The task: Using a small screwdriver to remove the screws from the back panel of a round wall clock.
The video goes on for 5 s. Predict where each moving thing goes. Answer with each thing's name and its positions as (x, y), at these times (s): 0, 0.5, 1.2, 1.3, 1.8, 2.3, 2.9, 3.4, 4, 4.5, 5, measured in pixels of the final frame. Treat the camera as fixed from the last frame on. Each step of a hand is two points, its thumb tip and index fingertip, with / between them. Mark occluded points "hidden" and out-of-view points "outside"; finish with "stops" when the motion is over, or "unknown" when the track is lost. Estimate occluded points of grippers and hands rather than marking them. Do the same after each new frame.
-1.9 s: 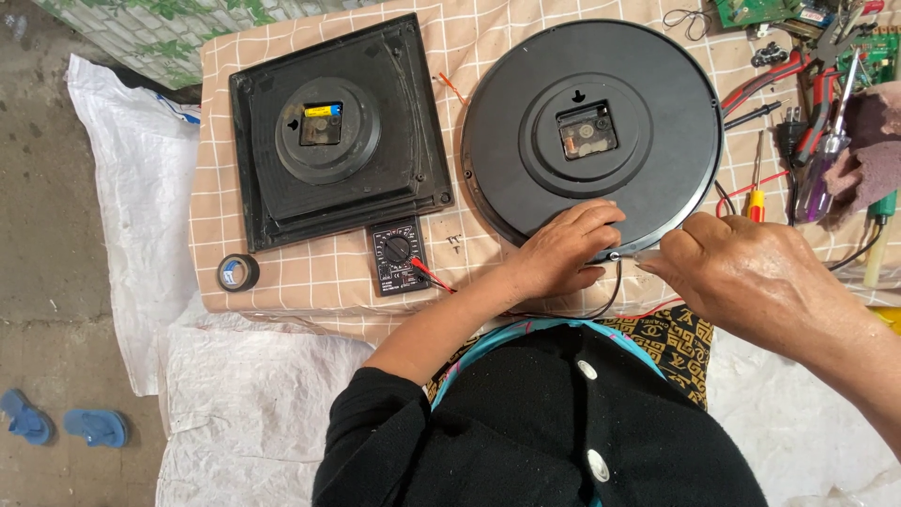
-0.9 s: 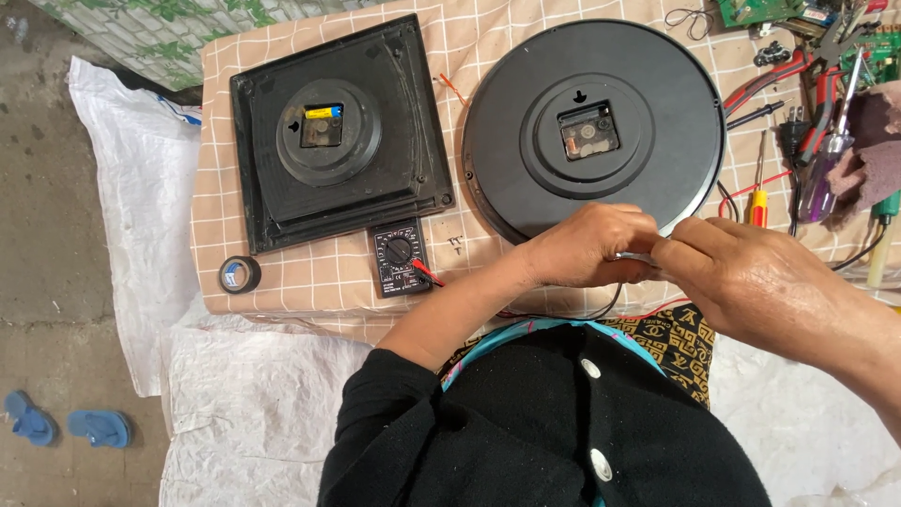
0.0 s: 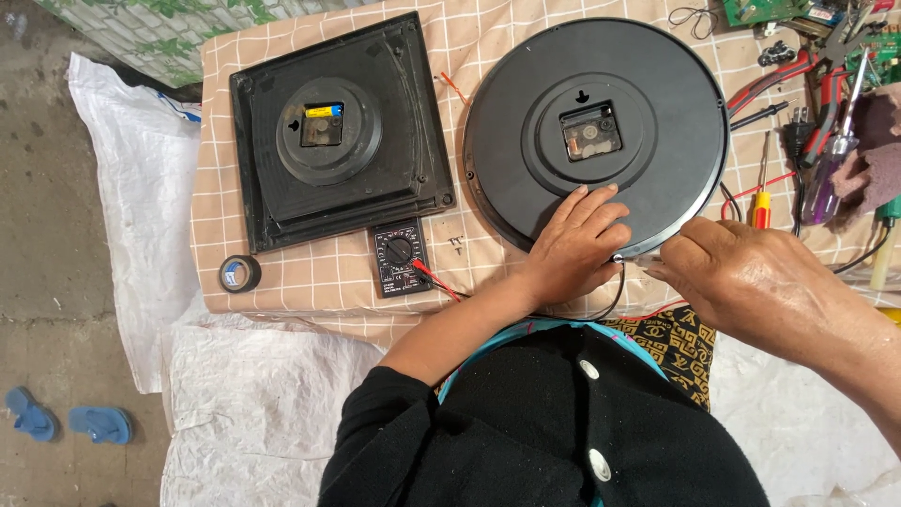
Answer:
left hand: (614, 264)/(616, 238) (614, 261)/(618, 238) (646, 271)/(659, 253) (645, 268)/(645, 258) (612, 268)/(611, 258) (622, 264)/(601, 266) (620, 262)/(602, 266) (647, 283)/(643, 242) (659, 272)/(665, 258) (613, 266)/(608, 249) (614, 261)/(610, 247)
right hand: (658, 270)/(689, 265) (647, 263)/(702, 264) (628, 272)/(683, 255) (640, 275)/(670, 254) (693, 266)/(691, 280) (653, 268)/(687, 268) (631, 268)/(696, 268) (634, 262)/(700, 263) (669, 267)/(648, 244) (676, 264)/(678, 267) (639, 261)/(695, 262)

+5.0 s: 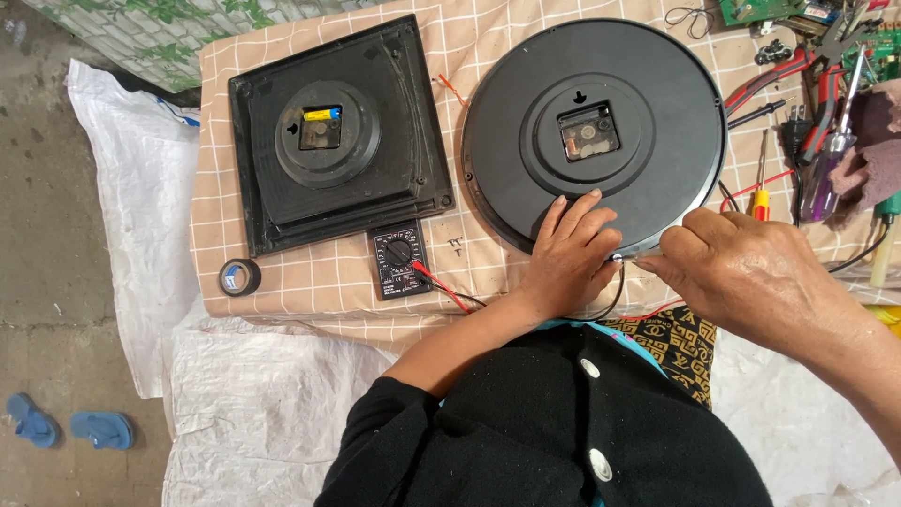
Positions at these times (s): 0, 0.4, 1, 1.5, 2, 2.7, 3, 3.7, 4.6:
left hand: (613, 260)/(609, 247) (612, 258)/(607, 245) (646, 278)/(657, 245) (652, 270)/(662, 249) (612, 267)/(609, 232) (616, 260)/(611, 231) (612, 260)/(610, 232) (648, 268)/(661, 247) (637, 265)/(652, 240)
right hand: (639, 260)/(695, 261) (628, 262)/(693, 260) (627, 269)/(686, 259) (677, 257)/(656, 253) (670, 251)/(680, 256) (635, 263)/(702, 265) (627, 262)/(699, 265) (630, 265)/(690, 255) (643, 255)/(697, 260)

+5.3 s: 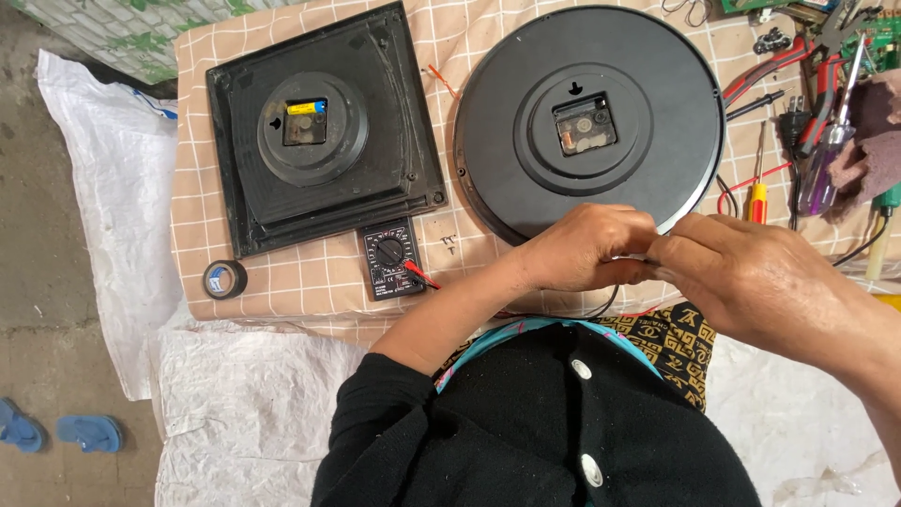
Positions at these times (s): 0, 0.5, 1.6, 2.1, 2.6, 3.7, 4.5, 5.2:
left hand: (656, 269)/(639, 260) (597, 247)/(626, 233) (612, 260)/(610, 236) (611, 259)/(610, 234) (642, 274)/(655, 247) (600, 267)/(601, 256) (611, 264)/(605, 258) (615, 257)/(605, 265)
right hand: (678, 266)/(656, 253) (683, 251)/(669, 260) (671, 248)/(680, 258) (635, 265)/(704, 269) (628, 265)/(695, 264) (659, 265)/(687, 272) (633, 259)/(709, 262) (649, 269)/(661, 245)

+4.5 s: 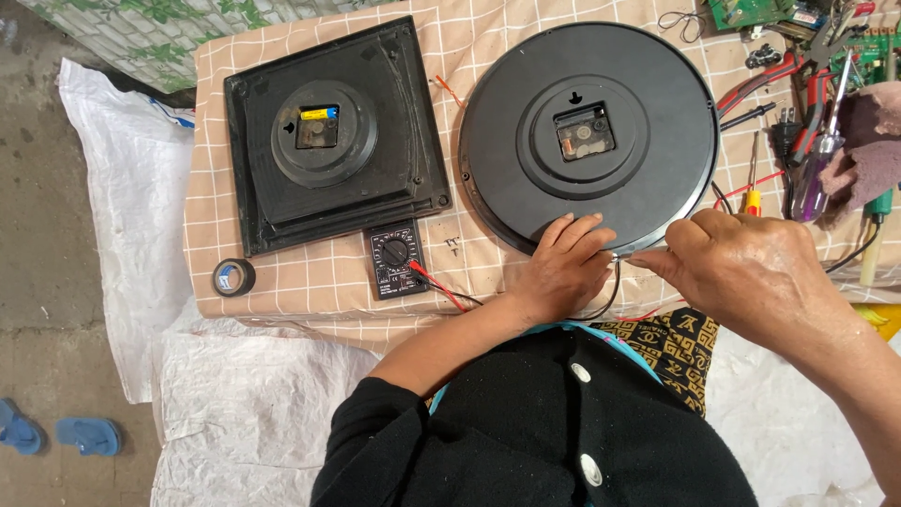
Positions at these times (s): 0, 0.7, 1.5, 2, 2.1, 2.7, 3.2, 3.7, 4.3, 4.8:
metal tweezers: (632, 256) (637, 257) (728, 239) (815, 193) (829, 186) (741, 174) (738, 185) stops
left hand: (610, 265)/(605, 259) (614, 258)/(604, 266) (619, 259)/(606, 264) (618, 260)/(606, 262) (616, 263)/(604, 263) (613, 266)/(611, 262) (591, 300)/(596, 289) (577, 276)/(598, 274) (583, 261)/(582, 270) (594, 254)/(619, 249)
right hand: (631, 258)/(704, 261) (647, 267)/(658, 245) (732, 252)/(753, 230) unknown

